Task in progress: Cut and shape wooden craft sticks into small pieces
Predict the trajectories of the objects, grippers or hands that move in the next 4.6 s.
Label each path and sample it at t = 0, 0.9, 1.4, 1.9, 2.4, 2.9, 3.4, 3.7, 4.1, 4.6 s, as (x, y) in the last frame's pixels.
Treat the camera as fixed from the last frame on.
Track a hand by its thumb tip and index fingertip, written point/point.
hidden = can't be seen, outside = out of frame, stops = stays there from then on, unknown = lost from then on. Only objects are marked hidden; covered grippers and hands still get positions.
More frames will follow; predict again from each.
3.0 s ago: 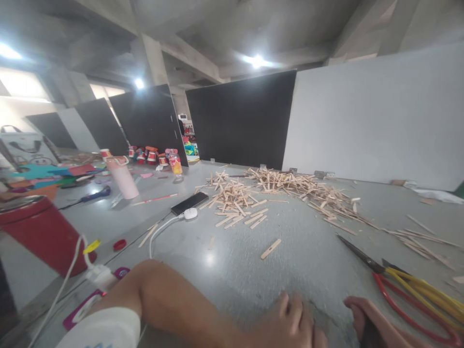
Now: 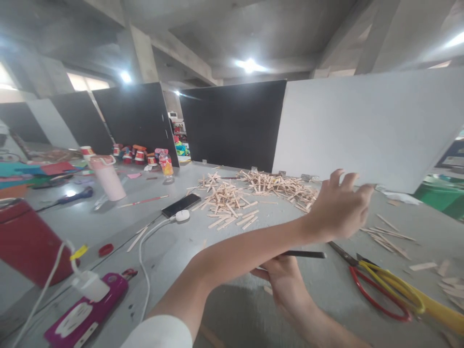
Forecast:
black pen: (296, 254) (342, 236) (362, 228) (361, 284) (360, 289) (365, 294) (366, 297) (362, 293) (358, 293) (358, 295)
wooden craft stick: (270, 291) (270, 291) (270, 291) (270, 291) (270, 291) (297, 299) stops
right hand: (251, 248)/(250, 246) (256, 257)/(250, 251) (334, 211)/(326, 216) (322, 266)/(317, 260) (318, 265)/(318, 265) (316, 263)/(321, 277) (316, 265)/(323, 283) (312, 267)/(323, 292) (310, 269)/(323, 293) (310, 269)/(320, 296)

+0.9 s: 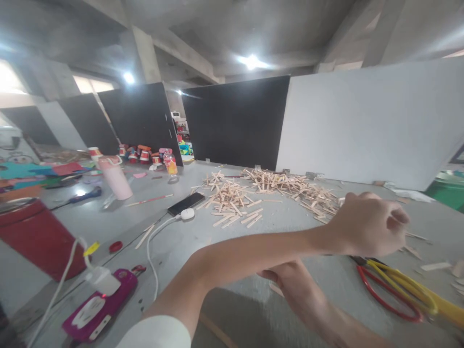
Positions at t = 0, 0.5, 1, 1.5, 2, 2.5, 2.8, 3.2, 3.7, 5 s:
black pen: (349, 233) (370, 225) (369, 281) (367, 286) (372, 291) (374, 294) (369, 290) (365, 290) (365, 291) (363, 310)
wooden craft stick: (278, 291) (278, 291) (278, 291) (278, 291) (303, 295) (305, 297) (302, 295) stops
left hand: (398, 222)/(408, 225) (311, 288)/(315, 271) (306, 323)/(295, 295) (315, 338)/(299, 309) (312, 347)/(305, 313) outside/(310, 317) outside/(309, 316) (316, 347)/(309, 315) (316, 343)/(308, 317) (315, 347)/(310, 315)
right hand: (261, 253)/(255, 247) (341, 207)/(333, 213) (328, 262)/(323, 257) (324, 262)/(324, 262) (322, 259)/(327, 273) (322, 261)/(329, 279) (318, 264)/(329, 289) (316, 265)/(329, 289) (316, 266)/(326, 292) (309, 285)/(328, 316)

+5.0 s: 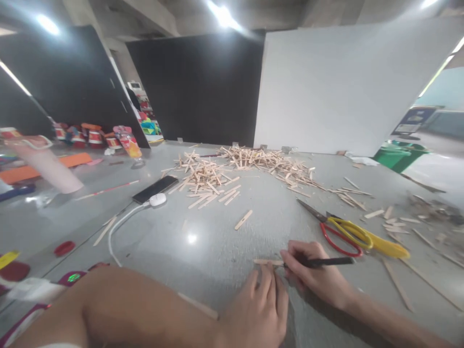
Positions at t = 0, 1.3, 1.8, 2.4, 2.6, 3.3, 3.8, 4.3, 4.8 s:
black pen: (322, 262) (311, 256) (311, 256) (308, 259) (306, 254) stops
left hand: (283, 300)/(280, 275) (274, 307)/(281, 277) (273, 306)/(281, 276) (274, 301)/(278, 277) (273, 291)/(275, 279) (286, 320)/(288, 291) (275, 305)/(280, 281) stops

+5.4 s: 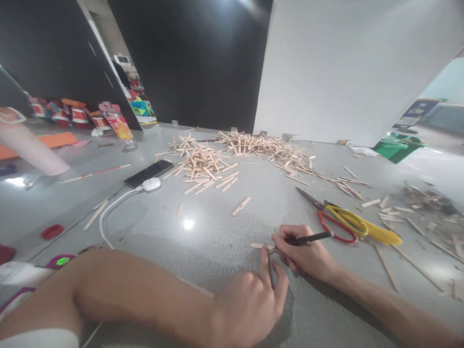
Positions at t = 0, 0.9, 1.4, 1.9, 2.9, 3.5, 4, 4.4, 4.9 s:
left hand: (268, 289)/(276, 264) (269, 291)/(277, 265) (267, 289)/(276, 264) (267, 289)/(276, 264) (269, 289)/(276, 266) (270, 290)/(274, 266) (273, 281)/(271, 267) (275, 289)/(274, 266) (271, 290)/(275, 265)

